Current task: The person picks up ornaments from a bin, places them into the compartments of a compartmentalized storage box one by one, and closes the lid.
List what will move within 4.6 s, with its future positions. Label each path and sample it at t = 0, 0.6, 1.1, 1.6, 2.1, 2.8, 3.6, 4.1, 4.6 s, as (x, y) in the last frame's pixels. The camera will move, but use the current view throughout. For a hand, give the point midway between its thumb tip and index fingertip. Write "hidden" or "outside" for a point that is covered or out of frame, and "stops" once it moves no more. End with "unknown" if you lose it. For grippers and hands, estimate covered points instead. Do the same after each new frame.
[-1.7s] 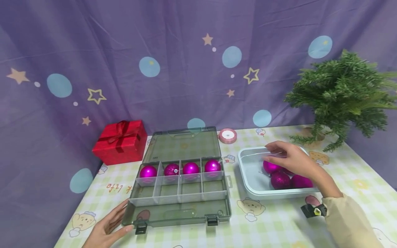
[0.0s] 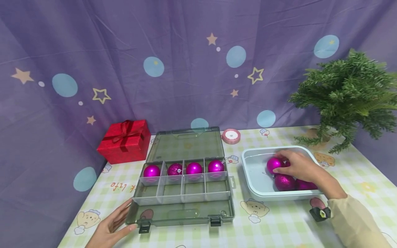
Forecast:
shiny magenta ball ornament: (275, 165) (273, 163) (270, 158) (264, 156) (254, 155) (238, 160) (222, 169) (218, 173) (216, 185)
right hand: (268, 165) (267, 162) (266, 156) (261, 153) (251, 154) (235, 159) (217, 167) (213, 172) (216, 170)

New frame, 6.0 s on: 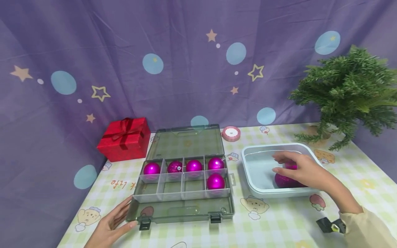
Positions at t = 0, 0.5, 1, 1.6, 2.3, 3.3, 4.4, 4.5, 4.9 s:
glittery magenta ball ornament: (284, 180) (284, 179) (284, 179) (284, 179) (277, 169) (255, 160) (223, 162) (221, 163) (211, 166)
right hand: (268, 164) (278, 169) (277, 173) (276, 176) (272, 166) (250, 158) (217, 160) (215, 161) (206, 164)

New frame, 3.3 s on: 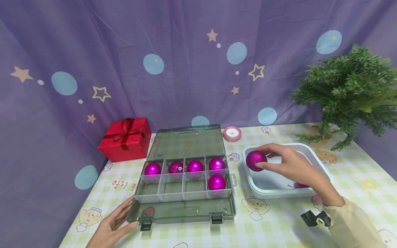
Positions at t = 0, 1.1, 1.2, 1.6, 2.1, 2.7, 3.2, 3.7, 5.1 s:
glittery magenta ball ornament: (256, 161) (224, 162) (222, 163) (212, 166) (203, 170) (197, 171) (197, 184) stops
right hand: (251, 159) (218, 160) (216, 161) (207, 165) (196, 167) (191, 169) (189, 171) (196, 167) (267, 154)

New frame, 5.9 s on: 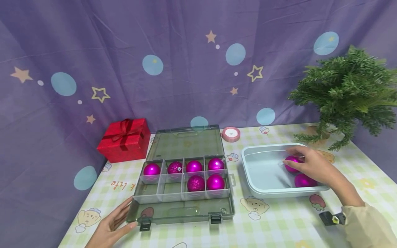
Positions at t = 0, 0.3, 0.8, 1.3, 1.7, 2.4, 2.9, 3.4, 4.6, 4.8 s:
shiny magenta ball ornament: (293, 164) (293, 163) (292, 163) (286, 161) (281, 157) (263, 155) (246, 157) (225, 159) (190, 168) (185, 170)
right hand: (279, 158) (281, 158) (283, 162) (279, 161) (276, 156) (259, 154) (242, 155) (221, 158) (183, 167) (179, 168)

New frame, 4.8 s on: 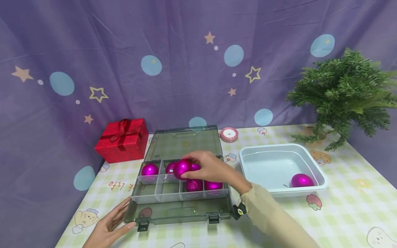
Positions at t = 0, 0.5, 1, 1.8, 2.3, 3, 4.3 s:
shiny magenta ball ornament: (183, 169) (177, 172) (172, 175) (171, 186) stops
right hand: (177, 168) (171, 171) (165, 175) (175, 167) (207, 160) (255, 158) (287, 168)

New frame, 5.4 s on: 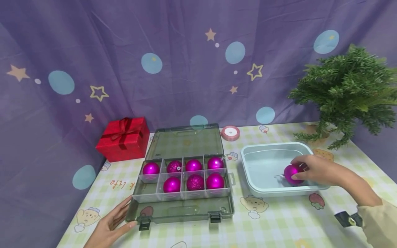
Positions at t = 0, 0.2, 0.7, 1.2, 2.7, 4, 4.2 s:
shiny magenta ball ornament: (294, 174) (289, 169) (279, 161) (266, 157) (213, 156) (177, 165) (172, 168)
right hand: (287, 172) (284, 167) (275, 159) (261, 155) (209, 155) (171, 163) (165, 166)

